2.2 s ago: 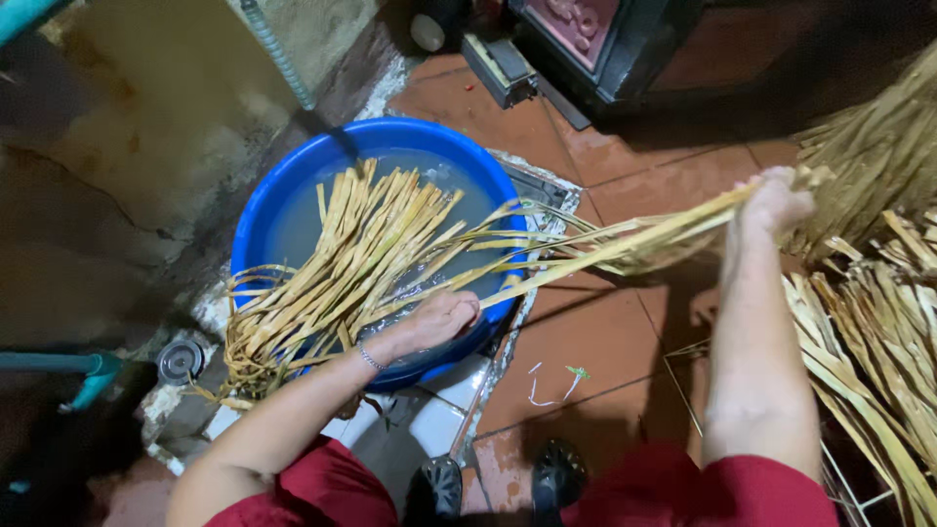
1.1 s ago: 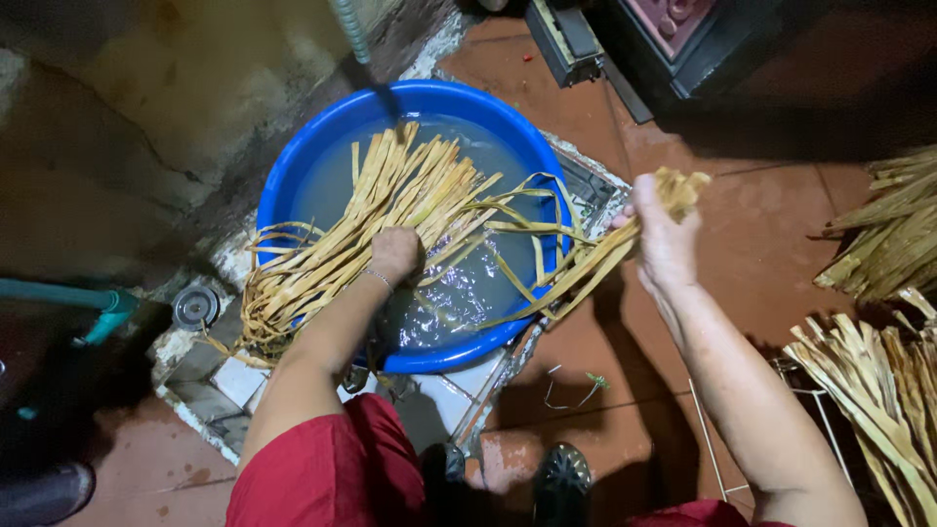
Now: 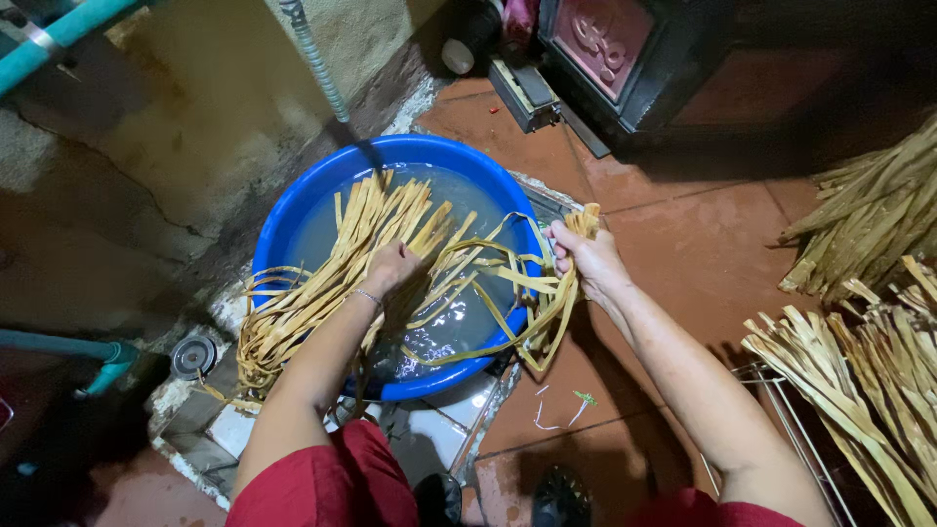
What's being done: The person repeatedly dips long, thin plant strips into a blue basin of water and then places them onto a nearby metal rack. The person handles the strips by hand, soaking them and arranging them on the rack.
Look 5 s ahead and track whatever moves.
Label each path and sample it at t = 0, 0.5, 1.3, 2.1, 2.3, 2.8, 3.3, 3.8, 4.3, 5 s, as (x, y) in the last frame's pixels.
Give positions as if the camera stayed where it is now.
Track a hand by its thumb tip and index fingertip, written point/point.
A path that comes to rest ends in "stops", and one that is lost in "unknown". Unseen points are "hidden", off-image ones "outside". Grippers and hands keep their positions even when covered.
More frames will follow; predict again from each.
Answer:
bundle of long tan plant strips: (553, 300) (549, 297) (537, 291) (590, 241) (604, 244) (623, 269) (541, 206) (450, 276) (427, 277) (404, 296)
left hand: (412, 258)/(408, 264) (461, 239)/(469, 247) (533, 230)/(540, 235) (556, 267)/(553, 287) (534, 282)/(533, 294) (429, 334)/(426, 330) (395, 345)/(403, 316) (349, 321)/(355, 309) (370, 376)/(366, 366) (369, 333)/(371, 279)
right hand: (553, 225)/(549, 235) (547, 217)/(542, 222) (544, 215)/(532, 213) (681, 157)/(682, 164) (704, 166)/(711, 168) (776, 204)/(777, 203) (633, 128)/(618, 134) (413, 323)/(407, 320) (436, 314)/(427, 308) (393, 287)/(400, 270)

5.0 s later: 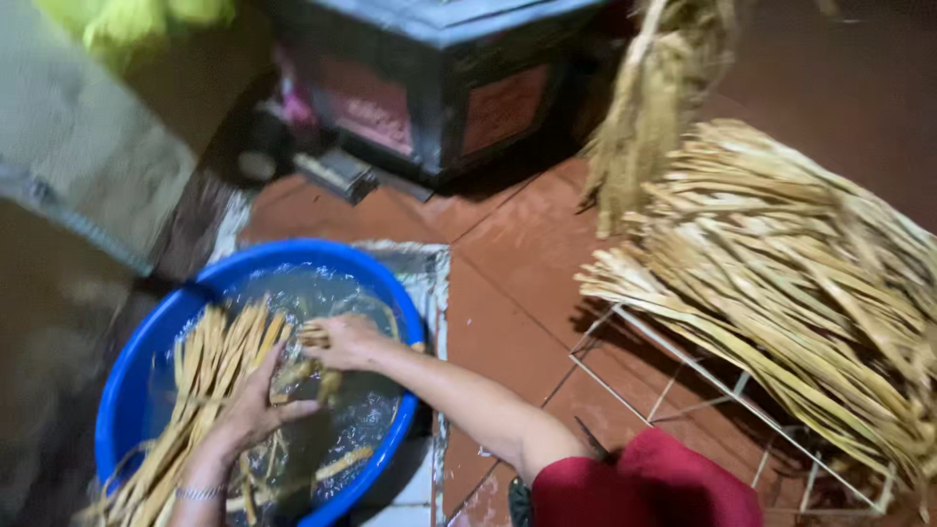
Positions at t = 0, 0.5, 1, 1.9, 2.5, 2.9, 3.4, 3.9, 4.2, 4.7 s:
bundle of long tan plant strips: (319, 359) (355, 250) (432, 183) (461, 274) (456, 226) (420, 221) (449, 202) (617, 335) (776, 358) (728, 356)
left hand: (296, 411)/(280, 356) (367, 301)/(360, 280) (326, 291)/(321, 272) (341, 391)/(330, 356) (451, 267)/(449, 245) (438, 146)/(436, 161) (346, 102)/(347, 123) (513, 210)/(533, 219) (661, 253)/(643, 265) (621, 292)/(596, 250)
right hand: (303, 354)/(307, 334) (358, 177)/(365, 187) (552, 84)/(537, 100) (498, 204)/(511, 210) (483, 204)/(491, 191) (405, 304)/(420, 260) (552, 309)/(561, 282) (733, 483)/(759, 446) outside outside

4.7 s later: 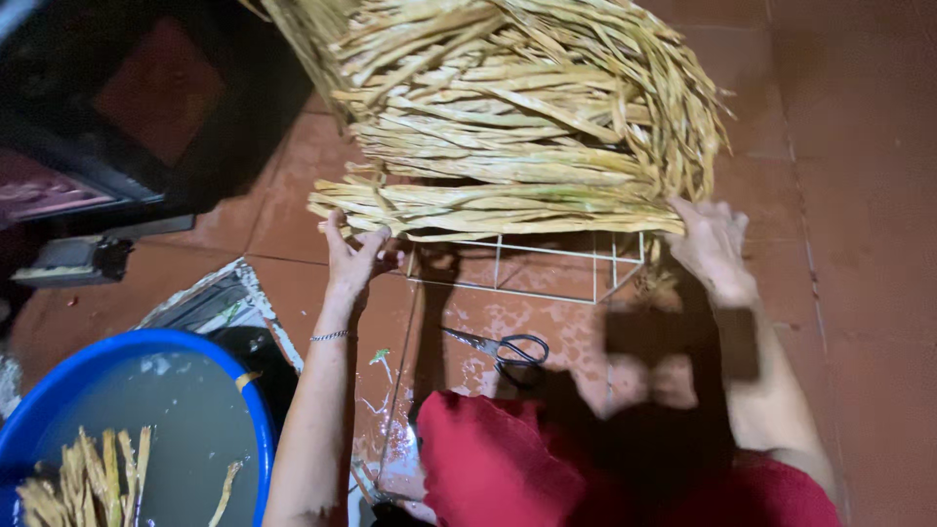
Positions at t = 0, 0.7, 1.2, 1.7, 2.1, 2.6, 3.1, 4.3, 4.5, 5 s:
bundle of long tan plant strips: (505, 209) (501, 201) (472, 190) (472, 190) (472, 190) (472, 190) hidden hidden hidden hidden
small bunch of tan plant strips: (224, 495) (224, 495) (224, 495) (224, 495) outside outside outside (245, 380) (249, 371) (241, 337)
left hand: (383, 229)/(344, 209) (397, 224)/(393, 208) (372, 279)/(368, 243) (209, 439)/(205, 430) (239, 465)/(234, 467) (212, 404)/(220, 396) (236, 378)/(240, 375) (229, 421)/(239, 423) (230, 423)/(238, 424) (224, 462)/(226, 464)
right hand: (668, 239)/(672, 201) (619, 245)/(628, 218) (598, 248)/(601, 233) (476, 341)/(474, 339) (342, 326)/(344, 315) (197, 402)/(205, 406) (217, 370)/(214, 379) (278, 249)/(273, 248) (290, 225)/(286, 223) (308, 98)/(302, 103)

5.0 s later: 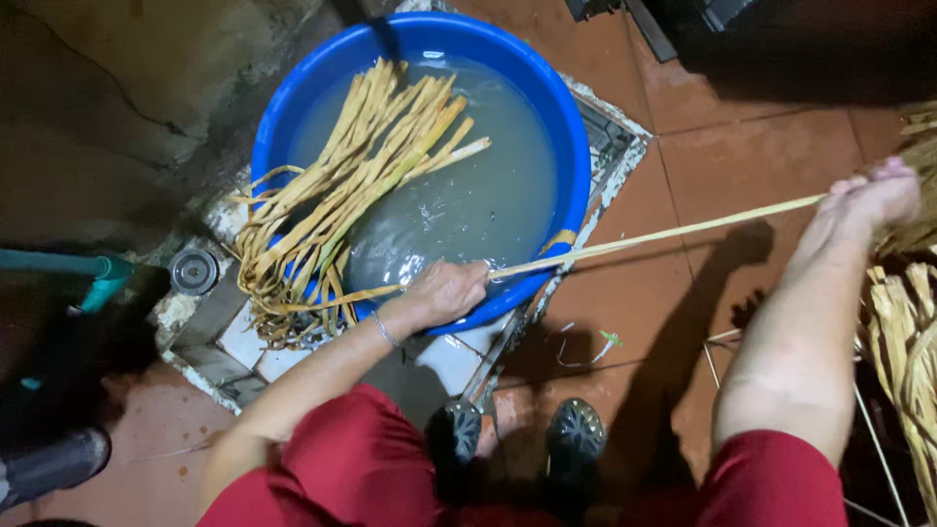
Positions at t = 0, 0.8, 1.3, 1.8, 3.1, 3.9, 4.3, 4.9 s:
small bunch of tan plant strips: (600, 249) (510, 211) (462, 229) (487, 210) (578, 203) (523, 205) (490, 223) (480, 214)
left hand: (475, 286)/(471, 284) (401, 247)/(393, 249) (401, 189)/(400, 186) (454, 238)/(460, 234) (568, 212)/(561, 235) (492, 222)/(498, 226) (454, 237)/(461, 198) (434, 204)/(445, 187)
right hand: (936, 171)/(918, 163) (649, 114)/(639, 114) (505, 203)/(501, 206) (547, 172)/(533, 167) (633, 133)/(626, 139) (584, 164)/(574, 156) (528, 219)/(521, 210) (509, 229)/(512, 233)

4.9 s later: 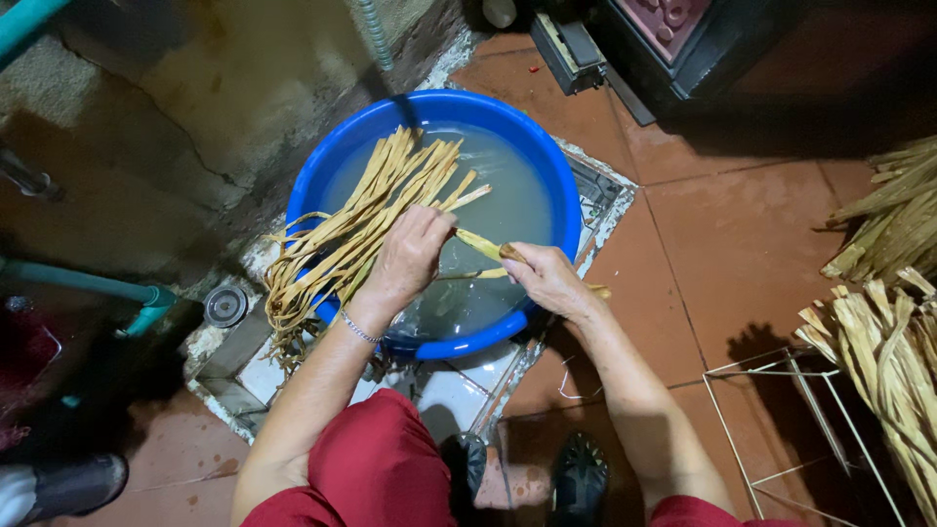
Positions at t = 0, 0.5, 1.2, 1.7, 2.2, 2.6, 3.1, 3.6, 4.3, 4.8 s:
small bunch of tan plant strips: (480, 246) (488, 245) (494, 264) (489, 264) (480, 226) (523, 259) (528, 260) (529, 259) (583, 258) (644, 268)
left hand: (441, 238)/(450, 223) (466, 247)/(465, 254) (485, 270)/(487, 252) (485, 259)/(484, 254) (463, 234)/(469, 225) (480, 281)/(490, 260) (544, 235)/(542, 238) (537, 254)/(537, 273) (517, 291)/(511, 309) (489, 312)/(481, 329)
right hand: (506, 263)/(509, 267) (510, 252)/(504, 240) (512, 258)/(508, 258) (499, 262)/(497, 262) (582, 211)/(559, 214) (599, 206)/(589, 203) (573, 207)/(570, 206) (586, 201)/(576, 209) (734, 190)/(730, 197) (874, 211)/(855, 215)

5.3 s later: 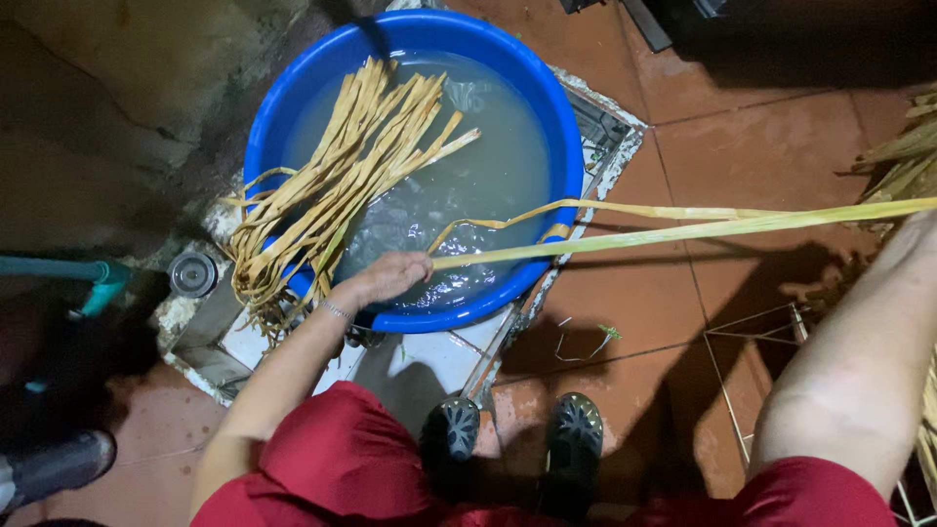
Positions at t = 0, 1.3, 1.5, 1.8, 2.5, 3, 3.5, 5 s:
small bunch of tan plant strips: (659, 234) (487, 246) (493, 258) (499, 238) (516, 236) (562, 225) (580, 203) (516, 230)
left hand: (423, 270)/(425, 279) (408, 197)/(411, 185) (416, 197)/(414, 197) (461, 215)/(465, 213) (512, 219)/(509, 224) (495, 264)/(491, 269) (429, 261)/(435, 253) (511, 200)/(517, 199)
right hand: outside/(931, 158) (513, 189)/(507, 193) (498, 210)/(496, 207) (521, 180)/(512, 178) (534, 188)/(522, 192) (702, 167)/(693, 173) (773, 134)/(769, 144) (526, 182)/(512, 178)

